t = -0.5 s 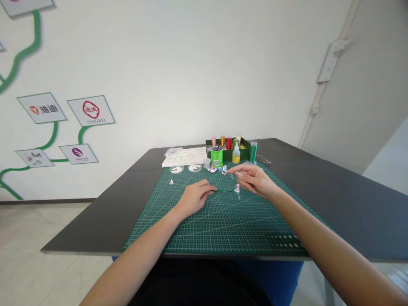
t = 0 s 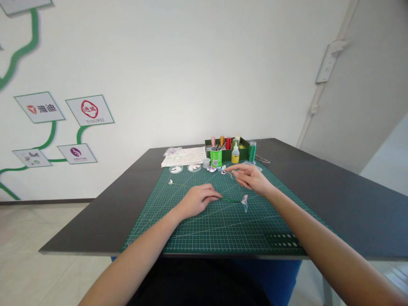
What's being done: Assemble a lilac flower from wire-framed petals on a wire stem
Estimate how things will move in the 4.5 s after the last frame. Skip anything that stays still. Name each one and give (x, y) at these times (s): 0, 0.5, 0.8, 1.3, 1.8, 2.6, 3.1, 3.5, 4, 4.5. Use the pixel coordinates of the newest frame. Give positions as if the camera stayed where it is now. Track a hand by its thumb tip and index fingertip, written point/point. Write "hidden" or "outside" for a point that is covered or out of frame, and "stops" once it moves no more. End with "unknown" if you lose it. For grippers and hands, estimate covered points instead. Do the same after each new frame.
lilac flower on green wire stem: (237, 201) (236, 193) (229, 181) (220, 173) (214, 168) (216, 171) (214, 170) (213, 170) (220, 183) (232, 197)
left hand: (217, 198)/(224, 199) (216, 192)/(221, 193) (212, 187)/(216, 185) (207, 182)/(212, 179) (206, 180)/(208, 176) (208, 182)/(210, 176) (207, 181)/(209, 176) (206, 182)/(208, 177) (209, 190)/(213, 187) (217, 199)/(221, 198)
right hand: (233, 172)/(224, 171) (226, 179)/(221, 179) (226, 183)/(221, 184) (224, 186)/(219, 187) (235, 177)/(232, 179) (215, 191)/(207, 178) (216, 187)/(208, 183) (219, 186)/(212, 187) (225, 189)/(217, 191) (230, 181)/(221, 182)

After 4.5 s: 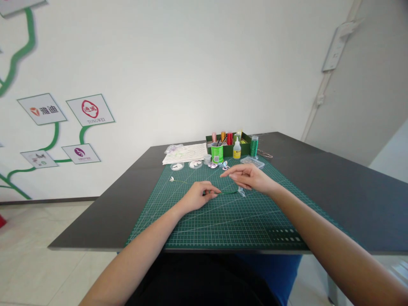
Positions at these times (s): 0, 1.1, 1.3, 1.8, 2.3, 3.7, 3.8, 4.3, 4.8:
lilac flower on green wire stem: (233, 192) (231, 180) (222, 171) (219, 169) (217, 167) (216, 169) (218, 171) (223, 181) (229, 188)
left hand: (218, 195)/(222, 194) (216, 187)/(218, 185) (212, 182)/(214, 176) (209, 180)/(212, 175) (208, 179)/(210, 173) (207, 181)/(210, 176) (207, 181)/(210, 177) (211, 187)/(217, 185) (213, 190)/(220, 190)
right hand: (230, 176)/(221, 178) (225, 183)/(220, 183) (225, 183)/(220, 184) (226, 183)/(221, 185) (235, 173)/(233, 171) (221, 184)/(215, 187) (223, 184)/(215, 187) (227, 179)/(219, 182) (231, 175)/(222, 176)

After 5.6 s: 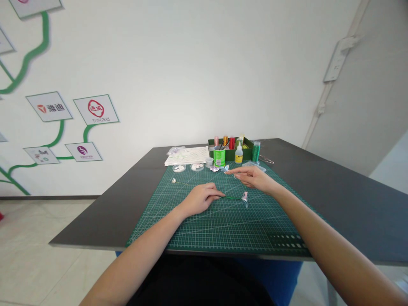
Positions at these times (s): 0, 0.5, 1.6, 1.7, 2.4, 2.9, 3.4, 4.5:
lilac flower on green wire stem: (237, 198) (238, 195) (227, 175) (226, 174) stops
left hand: (220, 197)/(227, 196) (220, 195)/(227, 195) (214, 184)/(217, 181) stops
right hand: (233, 176)/(226, 175) (231, 181)/(224, 181) (231, 182)/(229, 182) (231, 181)/(229, 178) (223, 188)/(214, 178) (222, 186)/(217, 183) (224, 182)/(218, 182) (225, 186)/(218, 187)

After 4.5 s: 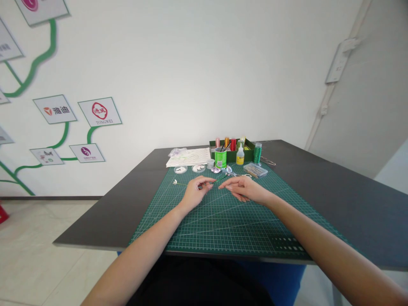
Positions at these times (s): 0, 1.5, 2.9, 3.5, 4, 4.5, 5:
lilac flower on green wire stem: (224, 176) (225, 182) (230, 189) stops
left hand: (212, 185)/(216, 182) (211, 188)/(218, 185) (212, 191)/(220, 189) stops
right hand: (225, 188)/(218, 189) (227, 187)/(222, 190) (232, 177)/(233, 184) (233, 176)/(233, 183) (232, 178)/(232, 184) (231, 178)/(232, 184) (230, 181)/(231, 186)

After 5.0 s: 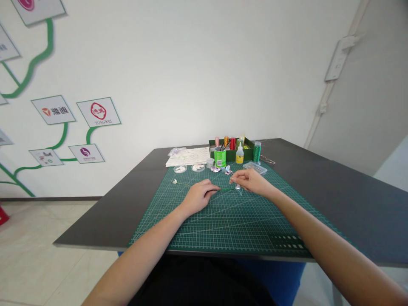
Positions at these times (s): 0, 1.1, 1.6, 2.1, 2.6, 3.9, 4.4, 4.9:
lilac flower on green wire stem: (231, 189) (232, 191) (235, 194) (235, 195) (229, 187) (216, 170) (225, 183) (237, 200)
left hand: (215, 191)/(221, 190) (215, 192)/(222, 192) (218, 195)/(224, 194) (218, 196)/(225, 196) (214, 190)/(220, 189) (208, 180)/(210, 176) (212, 188)/(219, 187) (220, 198)/(228, 198)
right hand: (230, 180)/(231, 185) (233, 172)/(232, 176) (233, 172)/(232, 176) (235, 172)/(231, 173) (233, 189)/(228, 190) (225, 192)/(222, 194) (228, 187)/(225, 190) (231, 181)/(230, 185)

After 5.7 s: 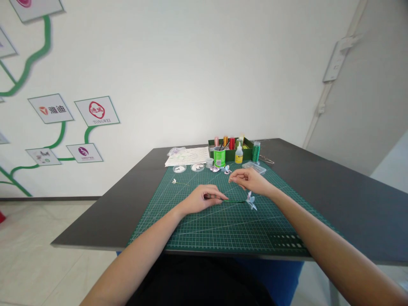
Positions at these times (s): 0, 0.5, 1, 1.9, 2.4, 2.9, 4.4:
lilac flower on green wire stem: (242, 201) (234, 183) (225, 173) (216, 167) (218, 172) (227, 188) (240, 203)
left hand: (223, 202)/(229, 200) (219, 192)/(223, 185) (215, 184)/(219, 178) (210, 179)/(211, 173) (206, 182)/(212, 177) (212, 191)/(221, 189) (220, 200)/(230, 201)
right hand: (229, 180)/(230, 184) (230, 183)/(230, 186) (227, 185)/(228, 189) (225, 188)/(227, 192) (225, 188)/(226, 192) (226, 187)/(226, 190) (229, 183)/(229, 188)

